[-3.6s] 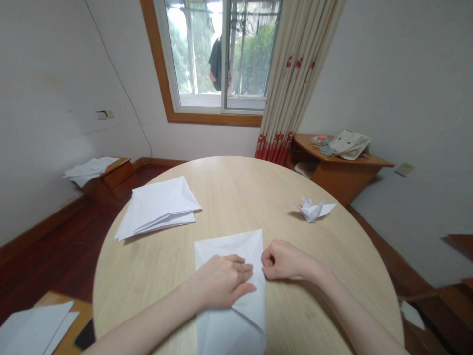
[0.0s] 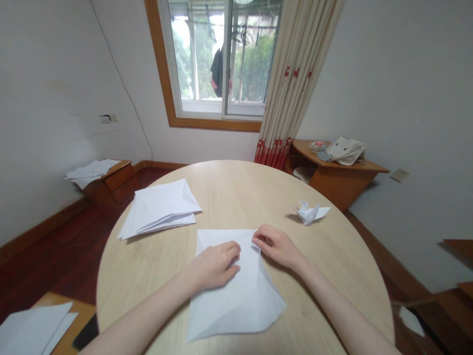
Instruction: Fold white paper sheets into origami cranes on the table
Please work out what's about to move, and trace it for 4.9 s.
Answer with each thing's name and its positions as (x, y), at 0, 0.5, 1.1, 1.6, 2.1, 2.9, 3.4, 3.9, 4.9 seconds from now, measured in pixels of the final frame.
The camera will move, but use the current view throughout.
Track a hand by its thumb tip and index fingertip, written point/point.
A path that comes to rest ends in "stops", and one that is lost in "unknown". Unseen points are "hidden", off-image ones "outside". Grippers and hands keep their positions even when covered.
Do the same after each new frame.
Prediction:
creased white square paper sheet: (233, 281) (236, 269) (239, 263) (242, 256) stops
left hand: (238, 266)/(239, 263) (231, 259)/(238, 258) (233, 253)/(240, 242) (230, 253)/(233, 233) (224, 252)/(221, 217) (225, 251)/(222, 210) (219, 239)/(223, 210) (216, 238)/(226, 210) (221, 237)/(227, 224)
right hand: (254, 238)/(255, 244) (260, 249)/(258, 246) (254, 258)/(257, 240) (259, 248)/(258, 227) (259, 248)/(264, 211) (258, 246)/(268, 204) (258, 242)/(268, 204) (262, 231)/(263, 206) (277, 232)/(265, 236)

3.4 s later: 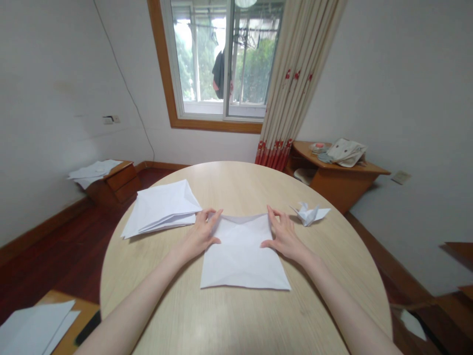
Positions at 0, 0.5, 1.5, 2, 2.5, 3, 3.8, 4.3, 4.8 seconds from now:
creased white square paper sheet: (242, 250) (242, 252) (242, 253) (243, 260) (243, 262) (241, 264) (239, 252) stops
left hand: (220, 239)/(224, 210) (217, 237)/(227, 210) (222, 236)/(228, 224) (221, 244)/(231, 231) (233, 251)/(234, 249) (233, 260)/(239, 248) (232, 249)/(236, 234) (232, 249)/(229, 232) (233, 249)/(224, 230)
right hand: (258, 242)/(268, 204) (262, 231)/(263, 206) (277, 231)/(265, 235) (276, 233)/(265, 249) (251, 255)/(246, 249) (247, 261)/(236, 244) (242, 248)/(237, 232) (243, 247)/(240, 233) (242, 247)/(245, 231)

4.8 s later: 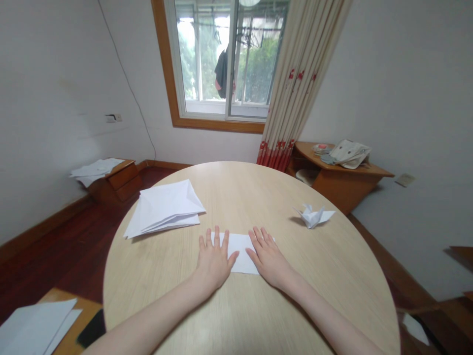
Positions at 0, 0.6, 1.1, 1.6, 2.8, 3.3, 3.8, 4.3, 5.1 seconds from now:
creased white square paper sheet: (241, 253) (242, 253) (242, 253) (242, 253) (243, 250) (245, 250) (246, 233) (250, 231) (249, 254)
left hand: (236, 251)/(227, 231) (238, 251)/(232, 232) (242, 257)/(237, 235) (239, 280)/(241, 235) (233, 244)/(231, 240) (227, 233)/(226, 232) (217, 220)/(219, 220) (214, 216)/(216, 218) (219, 231)/(219, 206)
right hand: (245, 249)/(248, 232) (247, 249)/(249, 231) (247, 252)/(245, 233) (249, 259)/(244, 234) (257, 267)/(249, 234) (274, 232)/(272, 209) (272, 227)/(290, 203) (283, 223)/(290, 213) (281, 224)/(278, 227)

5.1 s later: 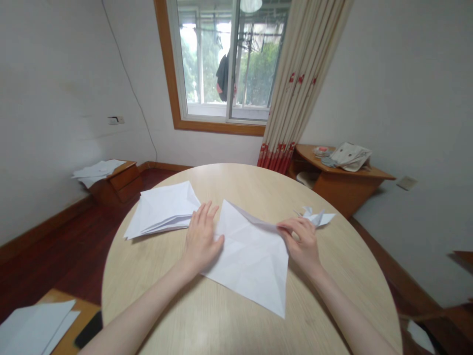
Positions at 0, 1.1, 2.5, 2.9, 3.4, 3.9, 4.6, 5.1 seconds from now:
creased white square paper sheet: (248, 256) (245, 265) (243, 263) (244, 272) (245, 273) (240, 272) (236, 268) (235, 264)
left hand: (218, 233)/(219, 207) (216, 235)/(223, 209) (223, 230)/(229, 230) (234, 240)/(233, 238) (232, 248)/(230, 253) (232, 256)/(235, 250) (231, 250)/(227, 243) (226, 238)/(226, 243)
right hand: (281, 226)/(278, 229) (277, 231)/(273, 234) (265, 244)/(272, 216) (284, 245)/(272, 227) (256, 262)/(248, 259) (247, 270)/(237, 252) (245, 276)/(236, 251) (245, 270)/(237, 246)

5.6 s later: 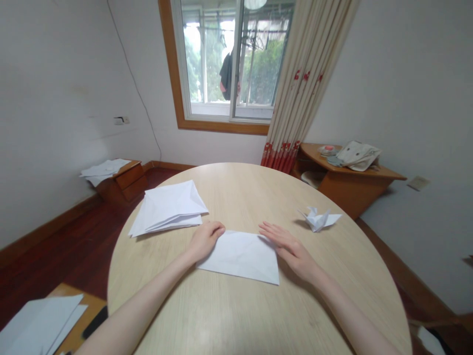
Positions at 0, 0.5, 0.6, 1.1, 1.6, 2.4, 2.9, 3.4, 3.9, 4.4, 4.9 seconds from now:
creased white square paper sheet: (240, 254) (238, 250) (239, 251) (242, 239) (246, 224) (243, 228) (245, 231) (247, 233) stops
left hand: (223, 229)/(225, 234) (220, 225)/(222, 230) (221, 224)/(224, 228) (221, 222)/(232, 226) (225, 225)/(222, 217) (223, 226)/(211, 208) (230, 230)/(224, 223) (233, 241)/(232, 239) (231, 245)/(239, 226) (219, 243)/(240, 234) (219, 236)/(240, 245)
right hand: (274, 246)/(257, 232) (273, 245)/(258, 245) (272, 245)/(259, 245) (276, 234)/(269, 235) (277, 228)/(275, 232) (277, 231)/(276, 232) (274, 232)/(273, 235) (272, 233)/(271, 237) (273, 237)/(271, 241) stops

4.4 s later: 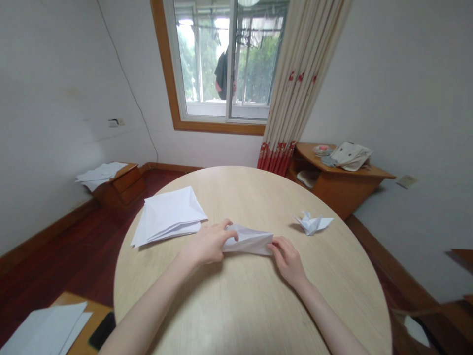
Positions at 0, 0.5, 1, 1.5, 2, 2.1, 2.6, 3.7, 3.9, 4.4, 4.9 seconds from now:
creased white square paper sheet: (245, 241) (245, 242) (242, 243) (241, 244) (243, 244) (244, 243) (244, 241) (238, 248) (237, 248) (238, 243) (248, 260)
left hand: (219, 251)/(238, 242) (218, 245)/(239, 252) (203, 246)/(220, 247) (207, 248)/(235, 253) (215, 242)/(240, 248) (223, 237)/(243, 230) (233, 231)/(232, 228) (235, 242)/(233, 241) (232, 238)/(228, 239) (233, 239)/(221, 238) (242, 266)/(239, 235)
right hand: (270, 244)/(268, 247) (270, 243)/(268, 246) (272, 242)/(271, 246) (270, 243)/(268, 247) (273, 244)/(268, 245) (272, 244)/(268, 244) (270, 246)/(266, 241) (253, 256)/(258, 236) (246, 257)/(249, 235) (252, 243)/(255, 250) (254, 241)/(256, 247)

